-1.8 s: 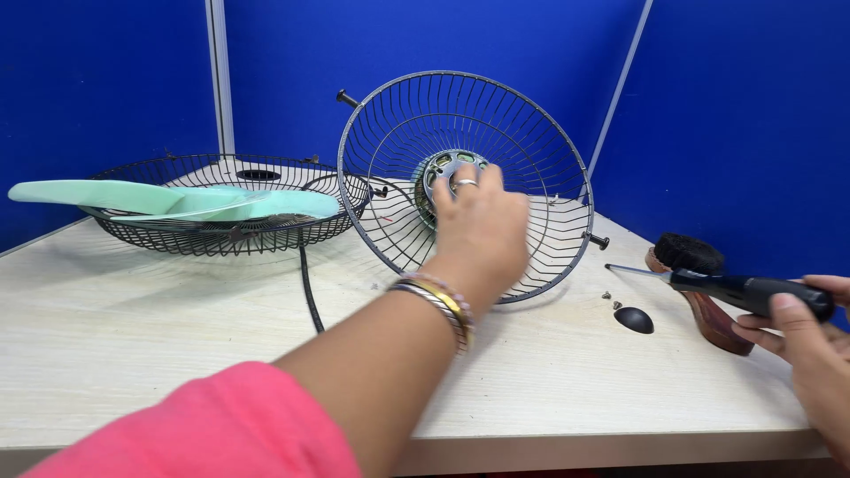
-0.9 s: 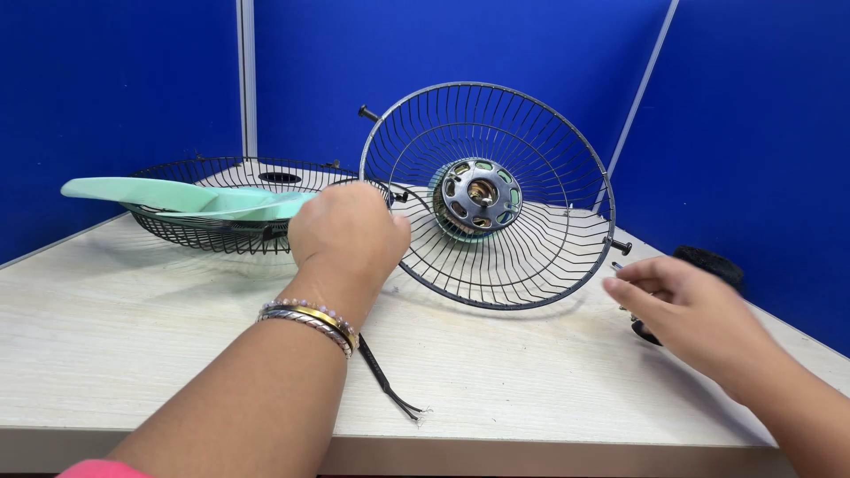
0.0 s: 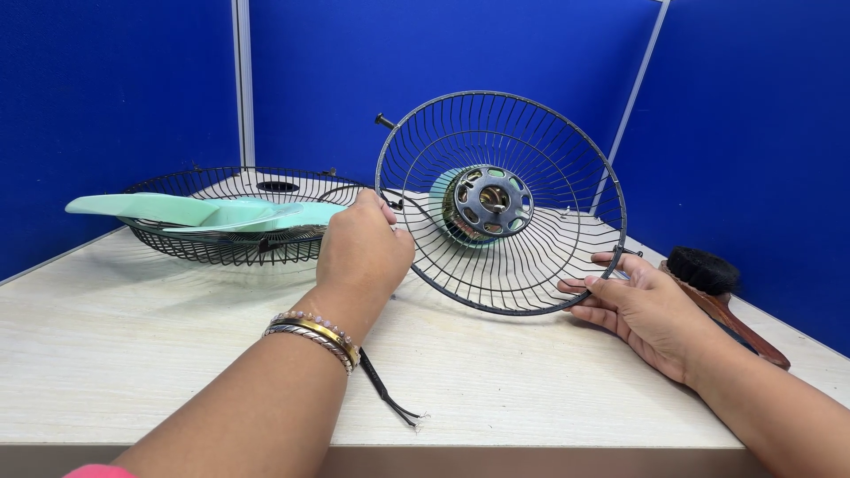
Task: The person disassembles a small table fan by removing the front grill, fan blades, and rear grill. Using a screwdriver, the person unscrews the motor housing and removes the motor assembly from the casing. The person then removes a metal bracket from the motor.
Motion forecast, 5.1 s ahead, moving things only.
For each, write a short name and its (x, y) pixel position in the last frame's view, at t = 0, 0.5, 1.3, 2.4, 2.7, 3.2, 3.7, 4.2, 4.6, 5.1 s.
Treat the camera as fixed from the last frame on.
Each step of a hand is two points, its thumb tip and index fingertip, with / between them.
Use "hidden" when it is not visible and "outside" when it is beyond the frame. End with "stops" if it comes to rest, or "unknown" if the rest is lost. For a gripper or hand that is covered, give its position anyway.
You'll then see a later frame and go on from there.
black wire rear fan grill: (499, 202) (510, 203) (495, 183) (565, 138) (579, 158) (585, 193) (568, 221) (561, 234) (558, 233) (573, 241)
mint green motor housing with motor: (473, 206) (479, 207) (466, 194) (480, 198) (455, 199) (449, 200) (444, 200) (442, 200) (440, 199) (458, 172)
left hand: (400, 232)/(389, 222) (390, 221)/(400, 222) (430, 249)/(451, 232) (439, 208)/(439, 180) (419, 205)/(422, 187) (419, 203)/(423, 193) (417, 208)/(410, 194) (418, 216)/(396, 196) (415, 217)/(401, 199) (420, 206)/(424, 191)
right hand: (589, 274)/(589, 259) (603, 277)/(596, 261) (598, 265)/(584, 249) (639, 249)/(633, 228) (651, 246)/(650, 240) (637, 241)/(645, 243) (617, 241)/(631, 246) (613, 249)/(615, 262) (612, 250)/(617, 263) (564, 244)/(594, 221)

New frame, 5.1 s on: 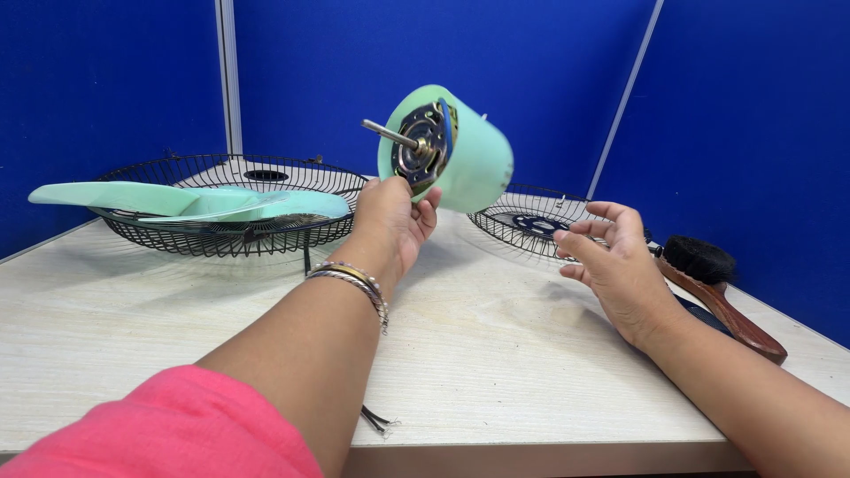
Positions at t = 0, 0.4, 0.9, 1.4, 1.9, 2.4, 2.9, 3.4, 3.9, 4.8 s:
mint green motor housing with motor: (446, 150) (514, 178) (520, 196) (492, 210) (476, 197) (464, 194) (437, 186) (460, 206) stops
black-handled screwdriver: (701, 315) (701, 315) (701, 315) (701, 315) (672, 299) (720, 304) (675, 255) (697, 272) (686, 273) (689, 269)
left hand: (409, 193)/(414, 177) (449, 214)/(482, 214) (448, 133)/(502, 208) (434, 145)/(467, 192) (400, 139)/(458, 180) (386, 144)/(446, 182) (358, 141)/(418, 178) (402, 145)/(438, 182) (401, 144)/(438, 181) (393, 147)/(434, 186)
right hand: (560, 232)/(592, 208) (544, 244)/(590, 172) (543, 243)/(581, 188) (532, 253)/(555, 198) (646, 308)/(668, 283) (734, 295)/(714, 288) (709, 256)/(689, 246) (753, 272)/(736, 281) (738, 268)/(718, 272) (748, 266)/(722, 270)

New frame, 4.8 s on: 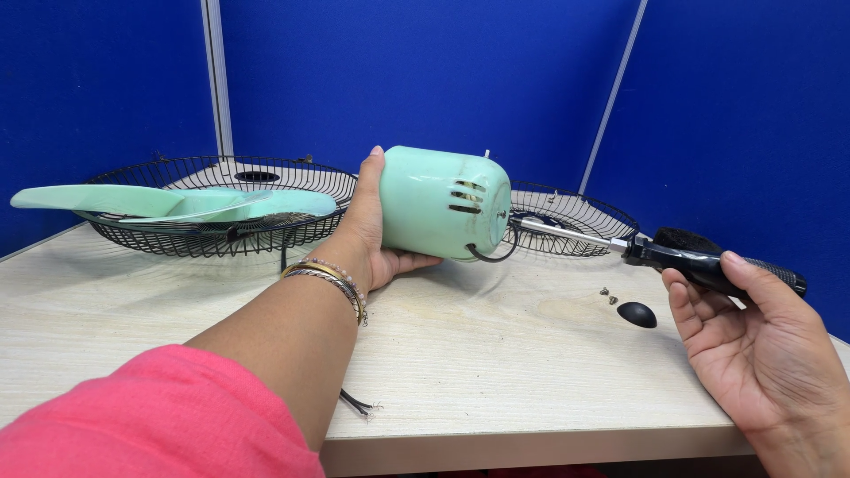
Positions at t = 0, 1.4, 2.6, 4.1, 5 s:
black-handled screwdriver: (675, 259) (674, 261) (659, 261) stops
left hand: (378, 144)/(422, 182) (397, 148)/(422, 188) (394, 148)/(418, 187) (387, 148)/(415, 188) (393, 150)/(413, 192)
right hand: (732, 255)/(707, 260) (716, 272)/(767, 250) (748, 268)/(757, 263) (751, 273)/(750, 265) (750, 267)/(744, 265)

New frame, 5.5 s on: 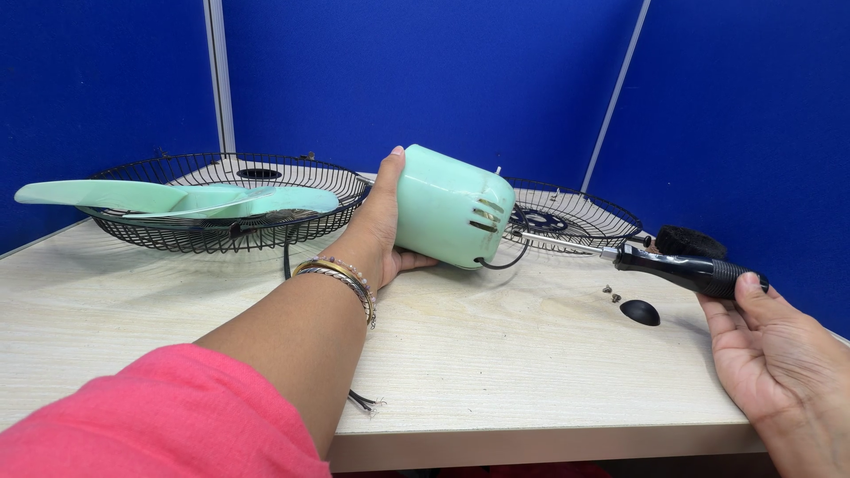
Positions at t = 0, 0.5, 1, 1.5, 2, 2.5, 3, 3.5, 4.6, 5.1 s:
right hand: (751, 272)/(734, 271) (756, 262)/(755, 266) (736, 274)/(736, 269) (750, 268)/(747, 256) (752, 275)/(744, 267) (755, 273)/(746, 270) (746, 283)/(758, 262) (747, 277)/(747, 271) (758, 269)/(754, 269) (766, 274)/(758, 276)

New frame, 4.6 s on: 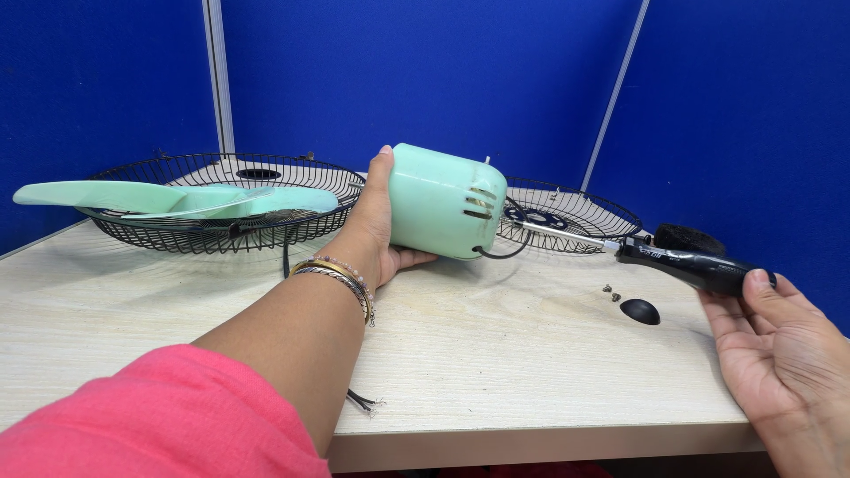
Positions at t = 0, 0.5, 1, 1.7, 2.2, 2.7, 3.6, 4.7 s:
mint green motor housing with motor: (446, 202) (450, 205) (448, 203) (450, 206) (450, 207) (450, 206) (451, 206) (460, 190)
black-handled screwdriver: (657, 258) (661, 267) (662, 258) (662, 262) (661, 283) stops
left hand: (388, 146)/(418, 184) (397, 147)/(416, 187) (393, 146)/(416, 187) (397, 149)/(416, 189) (397, 148)/(415, 188) (395, 147)/(415, 187) (401, 147)/(416, 187) (487, 178)/(430, 150)

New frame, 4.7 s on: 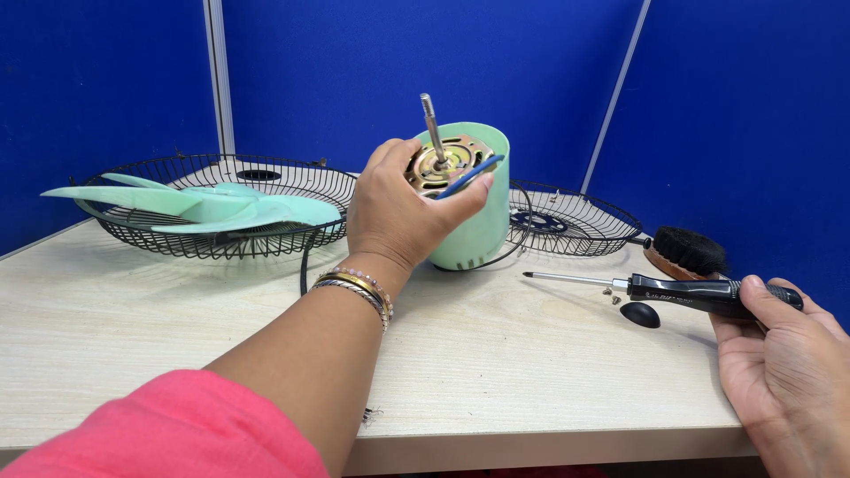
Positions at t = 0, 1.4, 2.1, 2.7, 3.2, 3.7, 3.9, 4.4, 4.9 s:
mint green motor housing with motor: (464, 195) (454, 196) (439, 194) (456, 194) (492, 200) (516, 217) (523, 212) (554, 199) (537, 205)
black-handled screwdriver: (669, 291) (712, 284) (676, 301) (693, 311) stops
left hand: (491, 184)/(434, 155) (479, 174)/(415, 148) (464, 159)/(393, 155) (491, 195)/(430, 161) (518, 234)/(432, 120) (501, 277)/(508, 163) (509, 273)/(517, 152) (546, 255)/(473, 118) (537, 207)/(481, 143)
right hand: (760, 277)/(762, 284) (777, 282)/(810, 279) (699, 319)/(710, 298) (568, 256)/(596, 183) (525, 224)/(532, 195) (551, 204)/(553, 177) (578, 188)/(555, 175) (602, 189)/(565, 199) (575, 202)/(542, 208)

